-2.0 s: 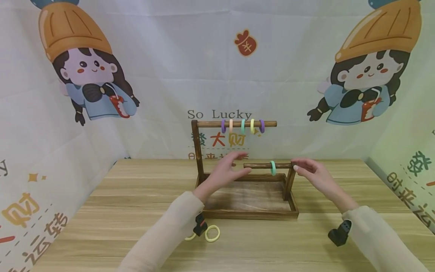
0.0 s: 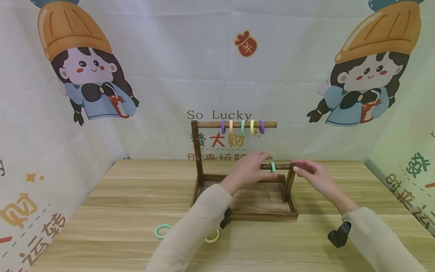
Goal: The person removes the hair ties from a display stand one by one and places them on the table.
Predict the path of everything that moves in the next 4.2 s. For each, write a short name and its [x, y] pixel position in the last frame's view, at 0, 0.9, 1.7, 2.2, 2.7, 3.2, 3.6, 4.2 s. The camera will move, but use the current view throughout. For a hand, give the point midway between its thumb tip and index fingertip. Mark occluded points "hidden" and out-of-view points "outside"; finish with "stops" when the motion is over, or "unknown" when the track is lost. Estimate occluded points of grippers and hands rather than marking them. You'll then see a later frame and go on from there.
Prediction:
mint green hair tie: [273, 167] [269, 167] [258, 165] [251, 165] [244, 166] [238, 170] [235, 177] [236, 188]
left hand: [266, 165] [263, 165] [254, 165] [247, 164] [242, 165] [236, 168] [233, 174] [234, 186]

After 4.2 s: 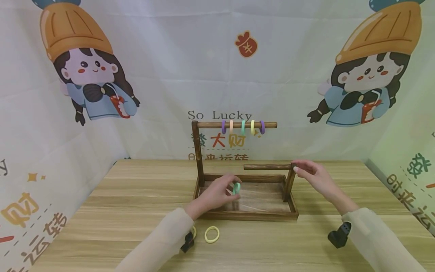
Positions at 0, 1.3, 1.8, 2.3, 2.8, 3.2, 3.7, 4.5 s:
mint green hair tie: [237, 188] [244, 219] [243, 227] [242, 232] stops
left hand: [234, 186] [242, 215] [241, 223] [239, 228] [238, 229] [238, 223] [224, 202] [199, 195]

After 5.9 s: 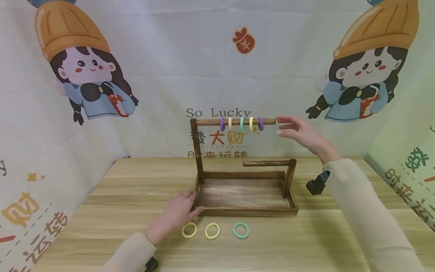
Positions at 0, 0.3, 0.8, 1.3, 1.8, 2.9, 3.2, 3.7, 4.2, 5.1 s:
purple hair tie: [261, 124] [261, 124] [261, 124] [261, 123] [262, 122] [281, 118] [285, 123] [289, 137] [290, 150] [284, 179]
right hand: [268, 126] [260, 122] [252, 123] [251, 123] [251, 124] [269, 119] [273, 124] [276, 135] [275, 148] [269, 179]

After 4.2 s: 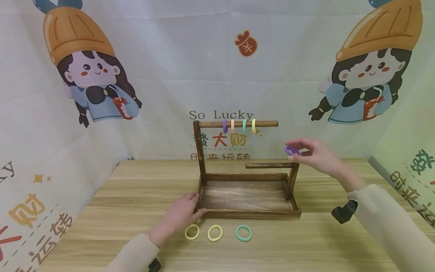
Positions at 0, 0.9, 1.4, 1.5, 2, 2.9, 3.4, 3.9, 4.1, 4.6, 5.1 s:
purple hair tie: [292, 152] [286, 181] [278, 207] [275, 214] [271, 225] [266, 230] stops
right hand: [277, 149] [271, 180] [263, 204] [262, 209] [257, 221] [254, 225] [257, 206] [263, 160] [263, 145] [255, 125] [248, 126]

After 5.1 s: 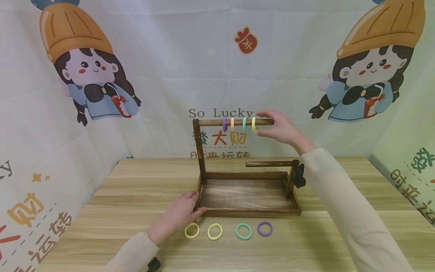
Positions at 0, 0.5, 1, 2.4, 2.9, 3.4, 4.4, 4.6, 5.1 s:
yellow hair tie: [254, 124] [254, 123] [257, 122] [290, 125] [292, 139] [291, 158] [285, 201] [284, 212] [287, 223]
right hand: [248, 124] [244, 124] [246, 124] [275, 126] [278, 138] [277, 155] [271, 197] [271, 208] [272, 218]

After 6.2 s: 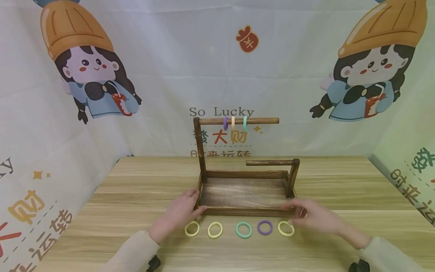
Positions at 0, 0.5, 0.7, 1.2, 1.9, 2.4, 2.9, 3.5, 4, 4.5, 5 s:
mint green hair tie: [245, 122] [245, 122] [245, 122] [245, 122] [245, 122] [245, 122] [245, 122] [245, 122] [248, 121] [255, 120] [265, 120]
right hand: [275, 209] [281, 175] [282, 161] [280, 132] [258, 116] [247, 117] [239, 120] [236, 124] [238, 123] [246, 122] [254, 121]

